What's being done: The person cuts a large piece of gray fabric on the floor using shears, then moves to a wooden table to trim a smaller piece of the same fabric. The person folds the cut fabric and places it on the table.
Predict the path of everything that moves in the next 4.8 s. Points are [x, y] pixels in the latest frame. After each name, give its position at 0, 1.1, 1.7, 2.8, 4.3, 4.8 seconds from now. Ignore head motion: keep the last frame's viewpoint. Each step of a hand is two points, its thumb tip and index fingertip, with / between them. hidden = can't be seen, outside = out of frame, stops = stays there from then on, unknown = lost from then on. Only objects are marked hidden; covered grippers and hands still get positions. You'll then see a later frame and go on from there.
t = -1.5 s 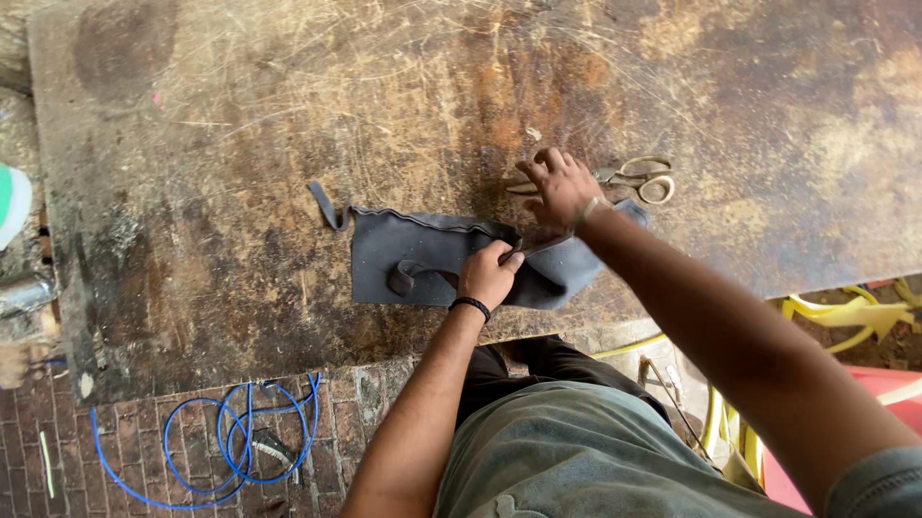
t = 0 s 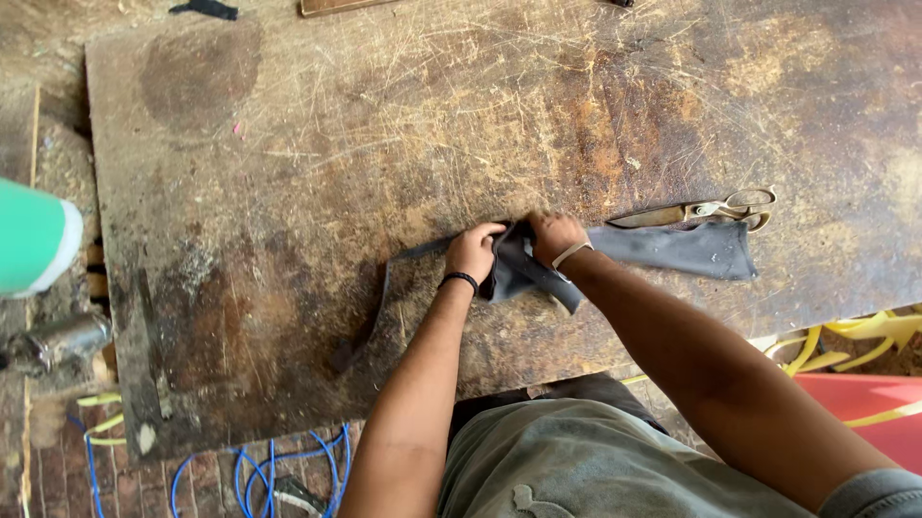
small gray fabric panel: [576, 256] [544, 222] [570, 199] [563, 216] [547, 222] [502, 217]
thin gray fabric strip: [396, 259] [451, 232] [376, 241] [372, 245] [402, 249] [402, 249]
left hand: [489, 240]/[500, 228] [438, 217]/[441, 238] [432, 211]/[421, 176] [480, 216]/[472, 200] [456, 171]/[459, 176] [395, 172]/[400, 169]
right hand: [529, 240]/[526, 220] [539, 142]/[539, 141] [549, 172]/[537, 171] [512, 198]/[500, 196] [479, 204]/[474, 186] [590, 271]/[579, 248]

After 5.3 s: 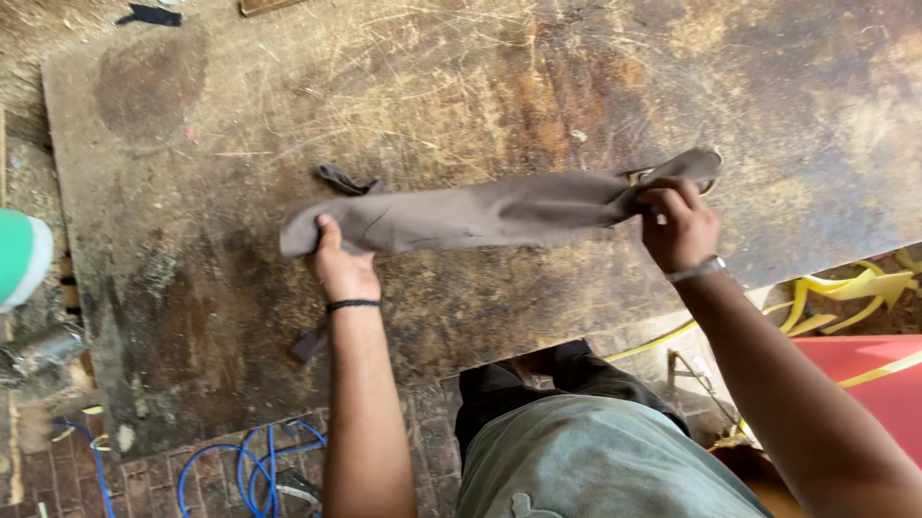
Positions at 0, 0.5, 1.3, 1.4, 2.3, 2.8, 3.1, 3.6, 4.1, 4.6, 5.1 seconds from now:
small gray fabric panel: [497, 211] [560, 261] [545, 269] [541, 269] [537, 279] [539, 280] [545, 275] [550, 275] [520, 280] stops
left hand: [323, 215]/[324, 211] [410, 304]/[401, 309] [444, 326]/[439, 323] [423, 335]/[424, 331] [468, 340]/[450, 316] [380, 315]/[385, 314] [328, 314]/[319, 313] [420, 321]/[408, 317] [452, 311]/[448, 293] [502, 323]/[499, 319] [462, 328]/[458, 325]
right hand: [645, 200]/[635, 197] [696, 241]/[702, 224] [488, 326]/[481, 305] [488, 324]/[485, 309] [583, 303]/[578, 302] [531, 308]/[532, 302] [545, 286]/[544, 288] [578, 305]/[583, 305] [532, 317]/[537, 300] [559, 306]/[566, 299] [632, 301]/[640, 301]

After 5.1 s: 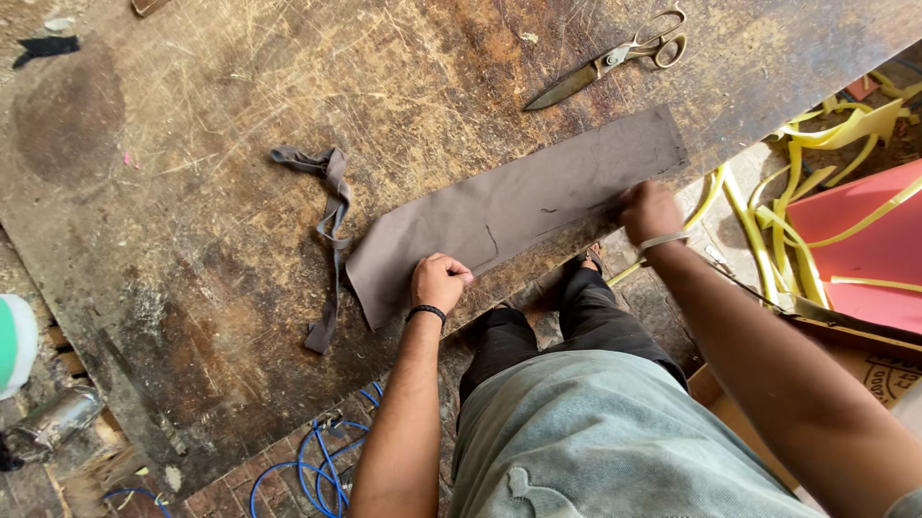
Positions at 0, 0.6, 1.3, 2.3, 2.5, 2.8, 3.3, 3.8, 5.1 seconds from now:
left hand: [467, 278]/[463, 277] [513, 235]/[509, 226] [535, 206]/[540, 204] [618, 184]/[620, 181] [632, 187]/[627, 183] [627, 181]/[619, 183] [621, 189]/[612, 189] [615, 191]/[609, 192] [596, 190]/[591, 186]
right hand: [629, 200]/[637, 199] [608, 209]/[602, 192] [648, 179]/[654, 171] [662, 163]/[667, 162] [676, 165]/[677, 162] [650, 166]/[655, 160] [655, 188]/[654, 172] [668, 167]/[668, 165] [658, 179]/[658, 179]

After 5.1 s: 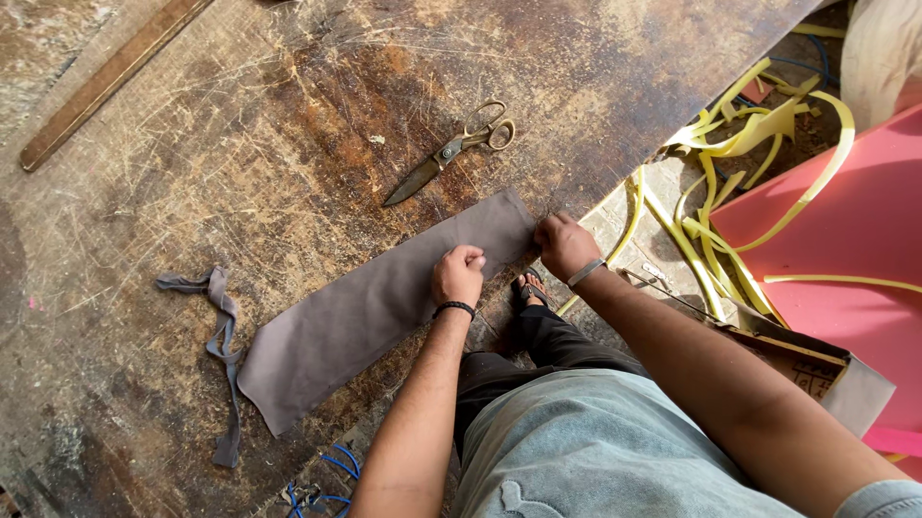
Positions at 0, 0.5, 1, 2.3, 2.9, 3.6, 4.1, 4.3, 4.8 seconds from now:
small gray fabric panel: [392, 299] [389, 299] [389, 299] [394, 294] [389, 293] [387, 297] [375, 302] [357, 316] [346, 325]
left hand: [484, 255]/[479, 251] [509, 247]/[509, 241] [583, 197]/[583, 184] [430, 309]/[397, 293] [363, 334]/[336, 319] [295, 338]/[246, 339] [270, 352]/[262, 352] [244, 369]/[230, 374] [290, 311]/[288, 310]
right hand: [539, 236]/[542, 234] [682, 205]/[701, 190] [611, 209]/[606, 208] [439, 302]/[422, 262] [448, 317]/[418, 294] [421, 305]/[422, 288] [408, 320]/[411, 302] [405, 332]/[404, 313] [391, 316]/[391, 304]

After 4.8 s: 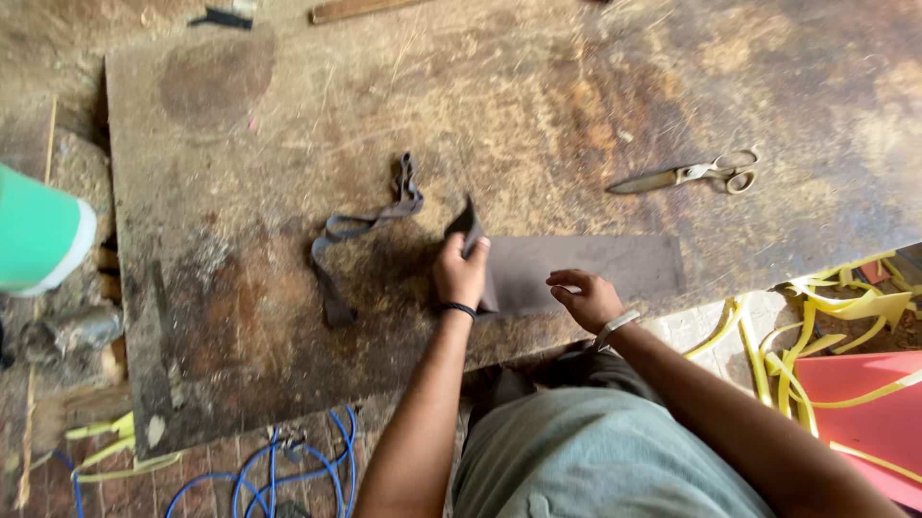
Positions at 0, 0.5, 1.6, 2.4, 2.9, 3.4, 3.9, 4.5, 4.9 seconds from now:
small gray fabric panel: [540, 270] [570, 266] [509, 272] [422, 310] hidden hidden hidden hidden hidden
left hand: [484, 237]/[473, 238] [530, 276]/[514, 260] [513, 315]/[504, 301] outside outside outside outside/[881, 514] outside outside
right hand: [553, 290]/[549, 281] [630, 255]/[623, 257] [522, 277]/[512, 282] [386, 505]/[390, 503] outside outside outside outside outside

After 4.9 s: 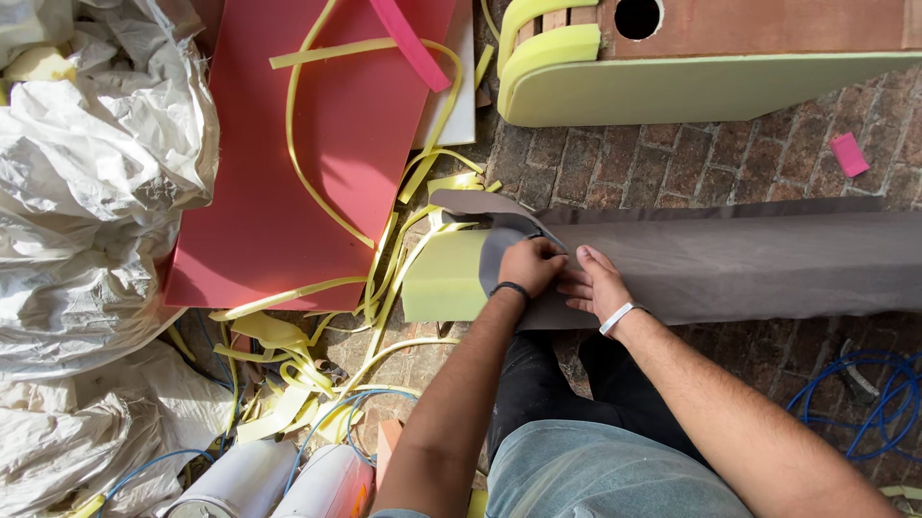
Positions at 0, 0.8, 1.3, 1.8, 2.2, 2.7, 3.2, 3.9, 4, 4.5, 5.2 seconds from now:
large gray fabric piece: [735, 266] [766, 262] [807, 260] [857, 260] [898, 256] [905, 254] outside [919, 251] [909, 252] [891, 249] [887, 247]
left hand: [564, 258]/[557, 252] [654, 269]/[651, 239] [679, 289]/[617, 285] [778, 247]/[770, 237] [856, 251]/[801, 223] [795, 277]/[752, 268] outside outside outside outside outside
right hand: [576, 250]/[572, 245] [671, 268]/[652, 239] [764, 280]/[770, 258] [776, 304]/[782, 248] [899, 273]/[890, 255] [890, 312]/[886, 259] outside outside outside outside outside

